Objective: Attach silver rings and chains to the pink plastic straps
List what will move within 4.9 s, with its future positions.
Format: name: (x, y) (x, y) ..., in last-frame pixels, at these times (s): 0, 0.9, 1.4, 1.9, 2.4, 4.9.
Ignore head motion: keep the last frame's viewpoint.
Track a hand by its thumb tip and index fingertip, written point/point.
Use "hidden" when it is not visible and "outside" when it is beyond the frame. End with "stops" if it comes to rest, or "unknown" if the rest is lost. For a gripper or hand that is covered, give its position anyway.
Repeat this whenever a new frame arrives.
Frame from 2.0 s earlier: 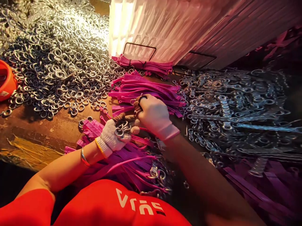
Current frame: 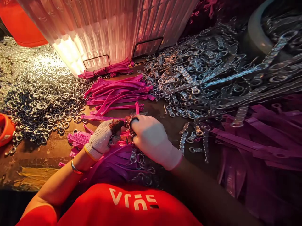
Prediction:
handful of silver rings: (115, 137) hidden hidden hidden (101, 143) hidden
pink plastic strap: (136, 116) (140, 129) (129, 142) (126, 146) (135, 151) hidden
left hand: (124, 121)/(120, 129) (129, 135)/(123, 141) (128, 135)/(123, 142) (119, 138)/(121, 142) (114, 128)/(116, 135) (136, 115)/(134, 118)
right hand: (137, 130)/(132, 129) (140, 135)/(135, 136) (143, 138)/(138, 136) (140, 144)/(139, 141) (172, 116)/(171, 115) (151, 132)/(140, 124)

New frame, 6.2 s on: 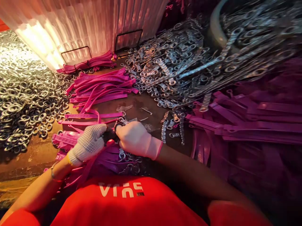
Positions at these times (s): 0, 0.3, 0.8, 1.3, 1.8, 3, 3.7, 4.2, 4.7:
handful of silver rings: hidden hidden (98, 138) (101, 145) (106, 135) (104, 147) (106, 121) (104, 119) (98, 136)
pink plastic strap: (99, 122) (102, 131) hidden hidden hidden hidden hidden hidden hidden
pink plastic strap: hidden hidden hidden hidden hidden hidden (104, 100) (98, 118) (86, 119)
left hand: (109, 133)/(109, 138) (84, 127)/(87, 125) (105, 122)/(111, 125) (112, 125)/(108, 136) (112, 136)/(114, 125) (116, 132)/(112, 138) (117, 107)/(118, 109) (113, 108)/(117, 111) (107, 119)/(105, 128)
right hand: (120, 136)/(120, 134) (133, 140)/(131, 135) (183, 141)/(176, 139) (110, 132)/(108, 122) (114, 129)/(114, 123) (120, 134)/(112, 133) (128, 104)/(126, 102) (125, 124)/(121, 124) (126, 133)/(119, 134)

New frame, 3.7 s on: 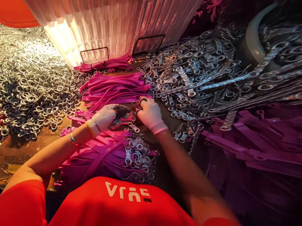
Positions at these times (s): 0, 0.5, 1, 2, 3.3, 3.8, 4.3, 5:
handful of silver rings: (116, 122) (115, 120) (107, 137) hidden (115, 133) (114, 134) (110, 133) (111, 132)
pink plastic strap: (116, 100) (108, 119) (97, 118) (100, 113) hidden hidden hidden hidden
left hand: (130, 111)/(130, 112) (126, 111)/(129, 114) (119, 121)/(115, 130) (111, 133)/(110, 139) (128, 118)/(131, 128) (126, 123)/(131, 125) (120, 120)/(125, 126) (120, 122)/(127, 125)
right hand: (139, 108)/(137, 106) (135, 129)/(131, 128) (135, 138)/(127, 138) (129, 136)/(124, 132) (163, 93)/(163, 90) (206, 86)/(218, 86) (141, 71)/(141, 67) (197, 90)/(196, 90)

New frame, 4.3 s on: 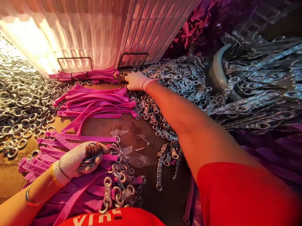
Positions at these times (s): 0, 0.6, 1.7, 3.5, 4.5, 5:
handful of silver rings: (88, 164) (90, 161) (93, 167) hidden (39, 214) (56, 208)
pink plastic strap: hidden hidden hidden (85, 138) (58, 200) (67, 206)
left hand: (101, 148)/(108, 152) (102, 149)/(109, 151) (107, 155)/(114, 156) unknown
right hand: (126, 86)/(126, 82) (178, 113)/(176, 112) unknown

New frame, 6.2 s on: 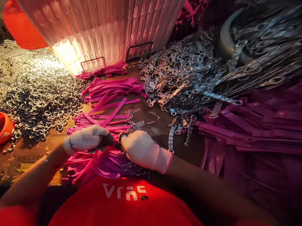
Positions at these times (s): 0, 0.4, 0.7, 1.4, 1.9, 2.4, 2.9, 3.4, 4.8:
handful of silver rings: hidden (90, 133) (106, 133) (106, 144) hidden hidden hidden hidden (110, 138)
pink plastic strap: (115, 112) (115, 112) (115, 112) (115, 112) (115, 110) (113, 123) (109, 140) (107, 145) hidden
left hand: (107, 144)/(107, 145) (99, 117)/(102, 125) (110, 117)/(119, 123) (113, 127)/(113, 136) (124, 112)/(124, 118) unknown
right hand: (127, 144)/(126, 142) (151, 115)/(147, 113) (151, 106)/(148, 106) (125, 137)/(114, 130) (130, 126)/(127, 128) (139, 129)/(129, 119) (135, 139)/(131, 140) (135, 143)/(129, 140) (121, 138)/(118, 134)

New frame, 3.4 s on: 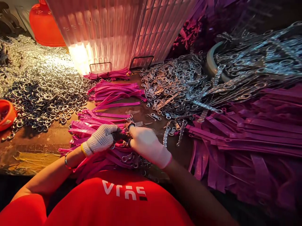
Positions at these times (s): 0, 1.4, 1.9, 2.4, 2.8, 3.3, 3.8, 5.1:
handful of silver rings: hidden (115, 131) (111, 134) (108, 138) (105, 141) (103, 134) hidden (96, 134)
left hand: (121, 135)/(121, 140) (122, 122)/(124, 121) unknown
right hand: (135, 138)/(130, 136) (125, 131)/(122, 127) (121, 134)/(110, 127) (118, 126)/(116, 121) (119, 126)/(115, 122) (114, 124)/(111, 117) (118, 135)/(121, 137) (118, 128)/(113, 130)

